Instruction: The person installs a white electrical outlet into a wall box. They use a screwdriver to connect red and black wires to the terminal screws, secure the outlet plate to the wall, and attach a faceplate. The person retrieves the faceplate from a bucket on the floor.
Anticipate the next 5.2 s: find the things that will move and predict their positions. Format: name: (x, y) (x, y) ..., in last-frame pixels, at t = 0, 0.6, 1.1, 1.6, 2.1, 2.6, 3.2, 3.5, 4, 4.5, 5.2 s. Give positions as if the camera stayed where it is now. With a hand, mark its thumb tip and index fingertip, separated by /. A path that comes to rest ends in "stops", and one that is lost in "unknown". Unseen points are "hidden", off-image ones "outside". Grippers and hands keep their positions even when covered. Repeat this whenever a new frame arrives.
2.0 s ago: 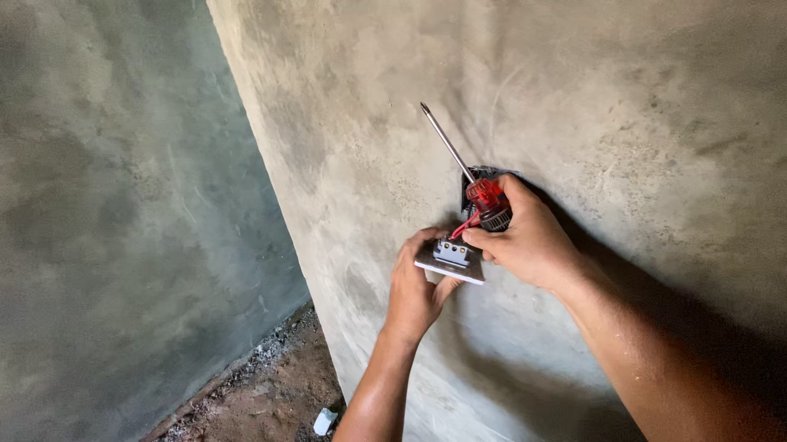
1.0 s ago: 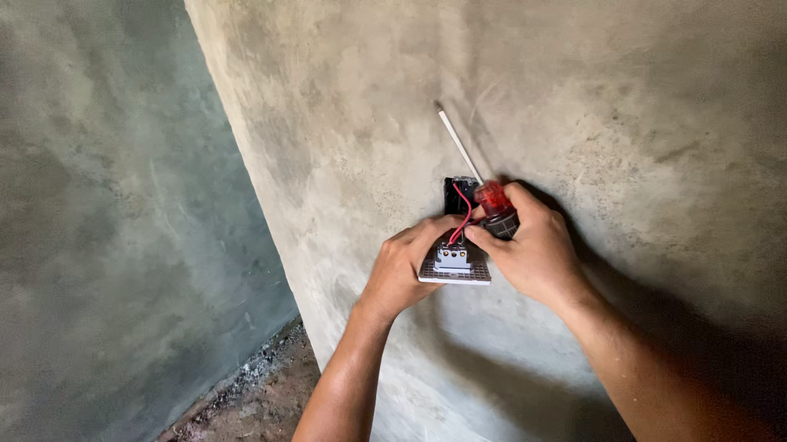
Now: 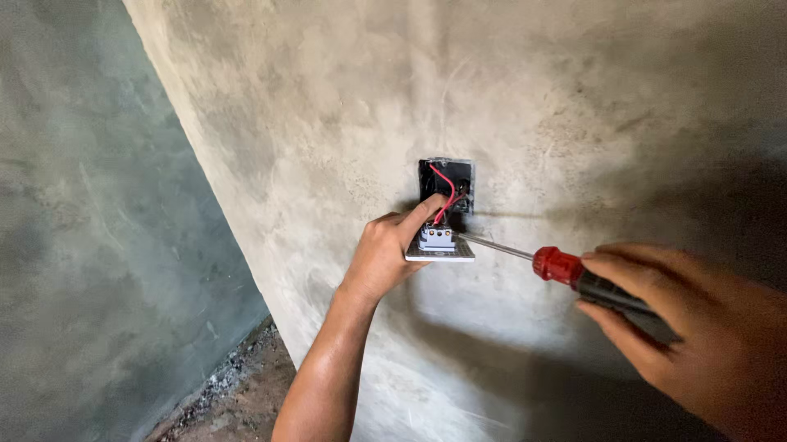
red and black screwdriver: (551, 263) (522, 274) (500, 269) (494, 273) (496, 265) (505, 256) (493, 263) (498, 263) (500, 258) (486, 261) (503, 251)
right hand: (580, 319)/(589, 255) (581, 342)/(548, 286) (534, 335)/(507, 286) (534, 347)/(502, 317) (520, 339)/(537, 283) (527, 328)/(563, 261) (524, 337)/(521, 288) (537, 309)/(531, 282) (529, 325)/(558, 276) (493, 325)/(521, 278) (522, 291)/(572, 246)

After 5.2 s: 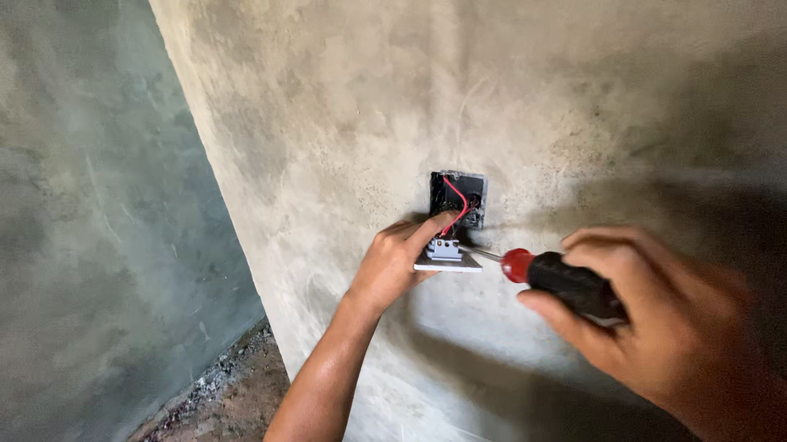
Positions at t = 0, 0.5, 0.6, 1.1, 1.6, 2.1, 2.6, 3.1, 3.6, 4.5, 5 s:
red and black screwdriver: (518, 265) (510, 304) (492, 299) (477, 293) (486, 274) (499, 248) (516, 210) (518, 287) (552, 323) (513, 348) (491, 313)
white electrical outlet: (446, 257) (426, 260) (423, 260) (429, 259) (435, 260) (432, 260) (426, 257) (439, 252) (437, 254) (449, 248) (447, 250)
red and black wires: (464, 210) (446, 211) (444, 215) (452, 214) (447, 223) (440, 225) (455, 208) stops
left hand: (448, 266)/(452, 213) (429, 264)/(431, 234) (422, 263)/(429, 238) (412, 260)/(434, 235) (416, 261)/(436, 232) (413, 258)/(436, 231) (451, 292)/(413, 223) (467, 273)/(514, 276) (438, 262)/(408, 218) (447, 254)/(449, 226) (447, 255)/(448, 234)
right hand: (536, 306)/(589, 262) (452, 233)/(465, 225) (442, 232)/(455, 221) (445, 229)/(458, 212) (455, 228)/(450, 211) (446, 224)/(448, 227) (531, 212)/(542, 174) (536, 306)/(565, 305) (577, 358)/(601, 322) (529, 384)/(540, 351) (509, 347)/(495, 316)

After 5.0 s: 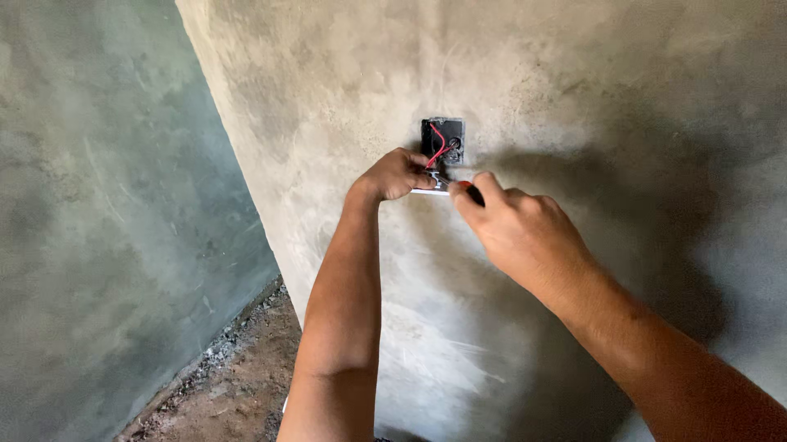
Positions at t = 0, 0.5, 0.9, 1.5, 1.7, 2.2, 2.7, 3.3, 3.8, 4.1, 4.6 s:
red and black screwdriver: (466, 188) (444, 189) (456, 190) (450, 179) (432, 185) (441, 179) (439, 177) (441, 181) (435, 171) (430, 177) (414, 184)
left hand: (433, 187)/(433, 174) (432, 184)/(433, 173) (434, 186)/(433, 171) (428, 191)/(423, 160) (422, 183)/(422, 162) (416, 181)/(419, 158) stops
right hand: (478, 207)/(469, 190) (465, 209)/(457, 199) (457, 215)/(468, 186) (464, 200)/(453, 186) (454, 205)/(442, 201) (438, 198)/(457, 179) (454, 194)/(445, 189) (438, 198)/(452, 176) (445, 200)/(441, 173) (443, 201)/(434, 182) (416, 206)/(429, 190)

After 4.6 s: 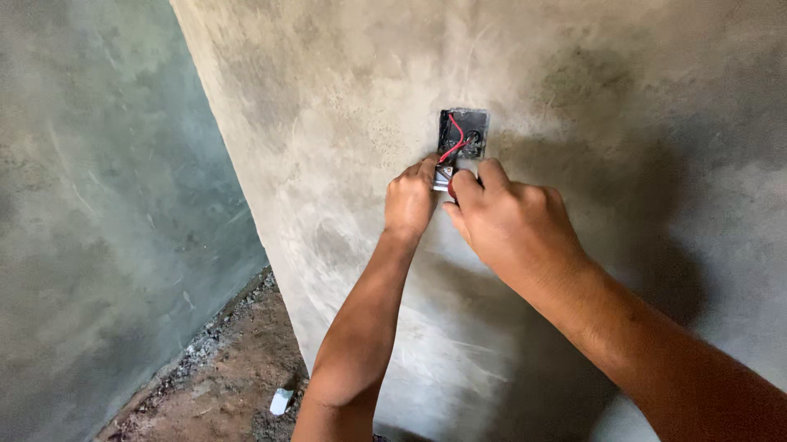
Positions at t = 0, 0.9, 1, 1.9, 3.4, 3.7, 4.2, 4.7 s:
red and black screwdriver: (453, 188) (482, 176) (474, 179) (461, 174) (524, 145) (480, 178) (482, 177) (523, 165)
white electrical outlet: (441, 180) (449, 181) (449, 182) hidden (452, 184) (458, 180) (459, 182) (450, 181)
left hand: (430, 180)/(435, 156) (427, 177)/(436, 158) (427, 178)/(436, 158) (437, 177)/(436, 159) (446, 163)/(443, 163) (450, 160)/(447, 160) (458, 159)/(456, 161) (447, 193)/(445, 159)
right hand: (453, 212)/(471, 195) (486, 204)/(489, 177) (482, 208)/(477, 186) (463, 213)/(445, 180) (502, 179)/(526, 167) (463, 203)/(481, 190) (469, 194)/(481, 184) (550, 184)/(564, 160)

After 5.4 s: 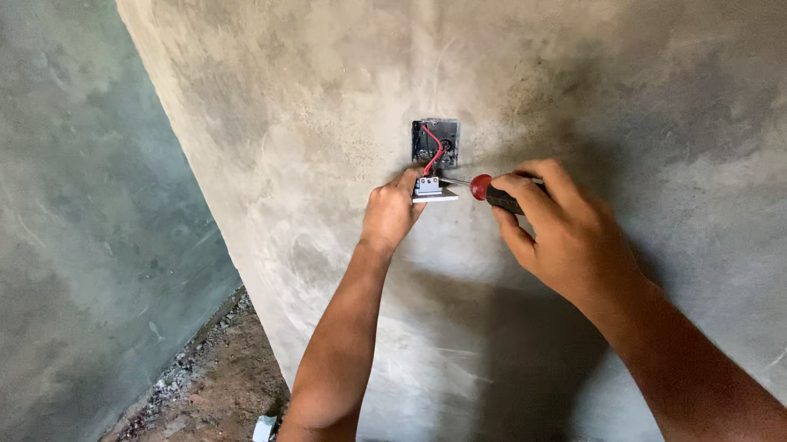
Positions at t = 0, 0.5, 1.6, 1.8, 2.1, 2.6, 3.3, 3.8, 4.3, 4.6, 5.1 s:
red and black screwdriver: (482, 187) (476, 187) (464, 195) (466, 191) (506, 205) (537, 123) (445, 140) (468, 147) (442, 171) (485, 146) (435, 112)
white electrical outlet: (432, 190) (432, 191) (433, 193) (433, 192) (429, 195) (429, 190) (444, 200) (446, 193) (446, 193) (452, 189) (457, 188)
red and black wires: (439, 151) (439, 151) (439, 151) (439, 151) (439, 151) (439, 151) (448, 172) (455, 163) (454, 144) (465, 150) (451, 164)
left hand: (424, 195)/(420, 170) (425, 198)/(421, 170) (423, 197)/(422, 171) (424, 197)/(421, 169) (422, 202)/(421, 173) (463, 215)/(396, 181) (461, 212)/(421, 169) (469, 202)/(424, 167) (475, 200)/(424, 167) (484, 201)/(430, 174) (488, 198)/(428, 175)
right hand: (496, 212)/(500, 184) (490, 211)/(489, 187) (469, 231)/(478, 194) (458, 210)/(482, 193) (521, 233)/(524, 189) (512, 156)/(531, 138) (456, 169)/(462, 140) (477, 161)/(482, 137) (468, 166)/(463, 155) (481, 160)/(486, 137) (439, 140)/(455, 110)

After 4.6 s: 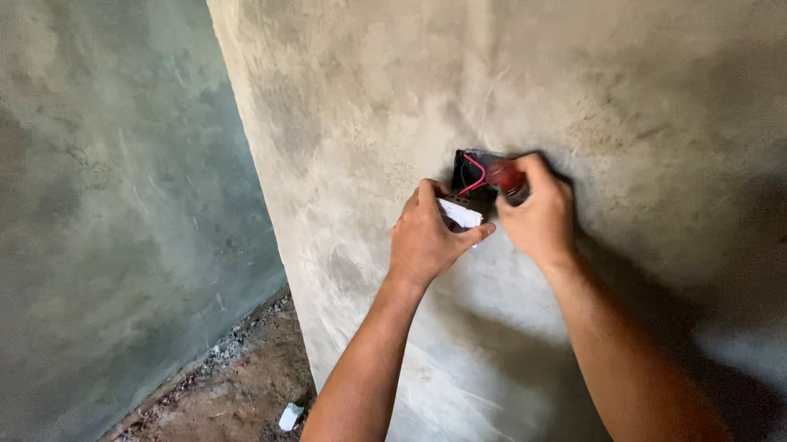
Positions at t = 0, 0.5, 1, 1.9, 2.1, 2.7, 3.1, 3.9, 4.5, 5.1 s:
red and black screwdriver: (502, 174) (457, 134) (463, 126) (450, 138) (445, 140) (522, 213) (506, 216) (522, 210) (504, 191) (528, 176)
white electrical outlet: (461, 212) (467, 211) (467, 213) (466, 215) (463, 215) (472, 221) (465, 220) (459, 218) (460, 207) (475, 189)
red and black wires: (481, 176) (467, 187) (471, 187) (459, 193) (464, 189) (483, 175) (484, 173) (468, 169) (462, 168) (468, 153)
left hand: (491, 230)/(443, 194) (496, 228)/(441, 194) (497, 234)/(447, 200) (491, 229)/(447, 199) (488, 223)/(449, 200) (491, 228)/(448, 194) (464, 164)/(445, 175) (464, 167)/(454, 166) (463, 157)/(436, 152) (461, 152)/(422, 148)
right hand: (496, 188)/(502, 166) (458, 161)/(477, 134) (462, 158)/(480, 133) (464, 159)/(478, 141) (472, 156)/(477, 140) (488, 224)/(504, 211) (479, 224)/(504, 215) (483, 217)/(499, 209) (470, 205)/(494, 199) (486, 182)/(509, 176)

